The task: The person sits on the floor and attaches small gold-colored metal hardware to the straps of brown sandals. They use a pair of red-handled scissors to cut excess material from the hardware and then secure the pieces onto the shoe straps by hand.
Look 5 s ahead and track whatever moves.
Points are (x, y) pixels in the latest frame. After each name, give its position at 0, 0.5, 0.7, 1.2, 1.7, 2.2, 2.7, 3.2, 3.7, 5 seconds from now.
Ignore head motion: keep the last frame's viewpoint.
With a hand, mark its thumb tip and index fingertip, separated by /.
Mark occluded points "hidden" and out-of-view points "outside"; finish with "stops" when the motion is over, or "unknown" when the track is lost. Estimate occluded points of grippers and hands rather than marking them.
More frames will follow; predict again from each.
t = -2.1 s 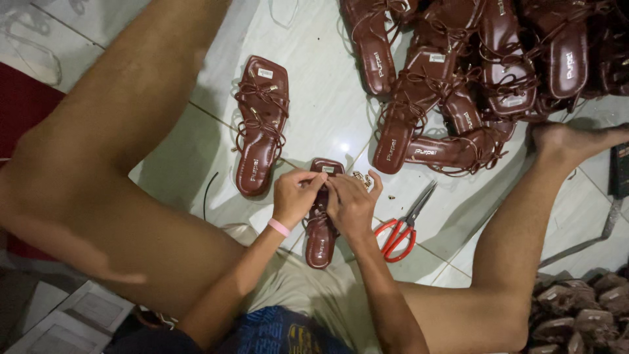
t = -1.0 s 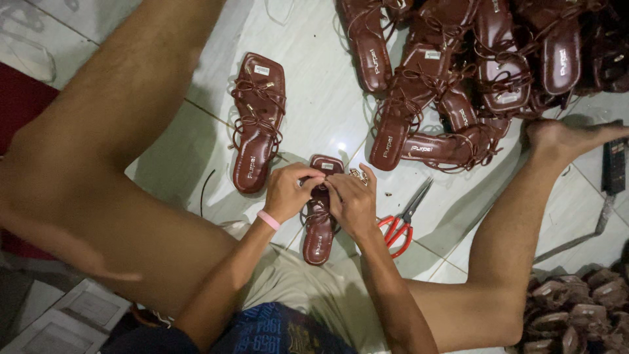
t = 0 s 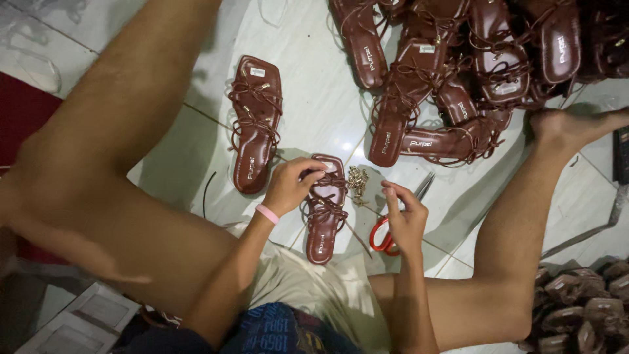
right hand: (388, 190)/(385, 182) (388, 190)/(386, 183) (389, 189)/(386, 182) (373, 189)/(373, 180) (329, 180)/(330, 177) (331, 180)/(330, 177) (331, 182)/(333, 179) (332, 181)/(334, 179) (329, 182)/(332, 178) (329, 186)/(332, 179)

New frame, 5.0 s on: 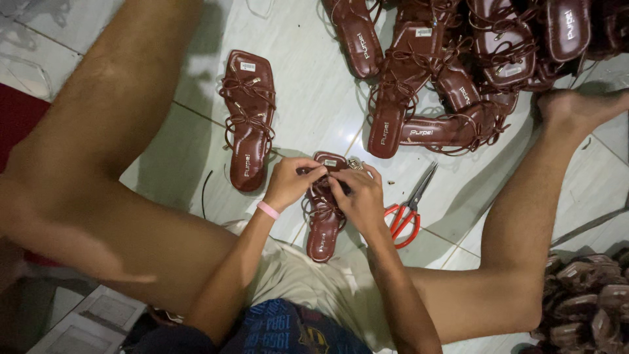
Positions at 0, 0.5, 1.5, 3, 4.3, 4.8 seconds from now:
brown strappy sandal: (325, 206) (325, 207) (328, 210) (344, 216) (336, 216) (333, 214)
small gold metal strap tip: hidden hidden hidden hidden (375, 188) (352, 190)
left hand: (322, 170)/(320, 167) (325, 175)/(322, 163) (319, 165)/(319, 153) (340, 171)/(340, 164) (347, 194)/(345, 193) (347, 192)/(345, 191)
right hand: (331, 181)/(334, 175) (333, 181)/(334, 177) (350, 183)/(352, 171) (366, 189)/(375, 184) (374, 189)/(378, 184) (358, 193)/(355, 187)

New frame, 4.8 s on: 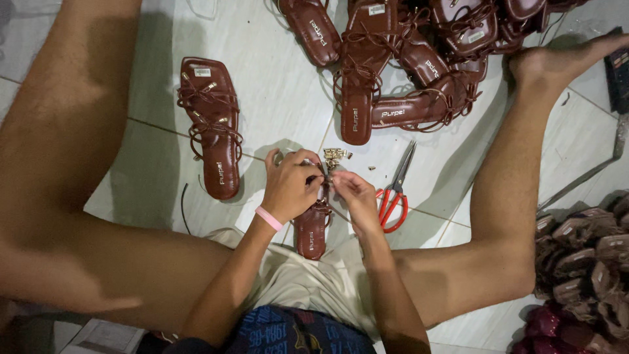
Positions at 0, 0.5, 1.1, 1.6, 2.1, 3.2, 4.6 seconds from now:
left hand: (320, 181)/(318, 181) (320, 182)/(318, 181) (321, 183)/(319, 181) (320, 183)/(318, 181) (316, 184)/(317, 185) (307, 189)/(312, 177) (298, 182)/(317, 177)
right hand: (337, 180)/(334, 174) (332, 174)/(326, 172) (331, 174)/(326, 174) (331, 177)/(326, 171) (332, 180)/(327, 175) (323, 177)/(321, 170) (323, 174)/(324, 168)

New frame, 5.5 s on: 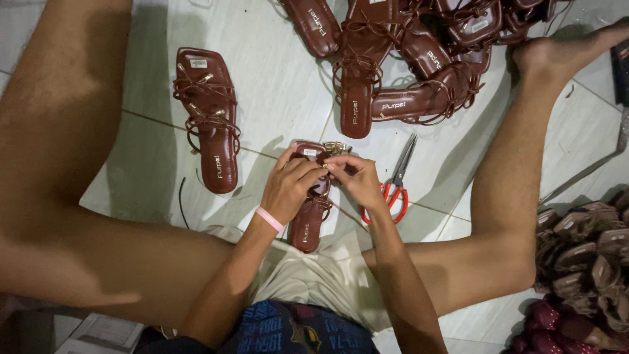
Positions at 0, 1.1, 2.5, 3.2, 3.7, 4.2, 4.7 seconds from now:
left hand: (309, 178)/(322, 168) (299, 160)/(295, 158) (301, 157)/(296, 154) (303, 159)/(297, 156) (314, 180)/(319, 167) (302, 178)/(318, 169) (304, 176)/(317, 163)
right hand: (329, 167)/(327, 162) (329, 166)/(327, 160) (327, 164)/(326, 160) (327, 164)/(325, 160) (328, 168)/(325, 162) (330, 169)/(328, 165) (339, 165)/(340, 160)

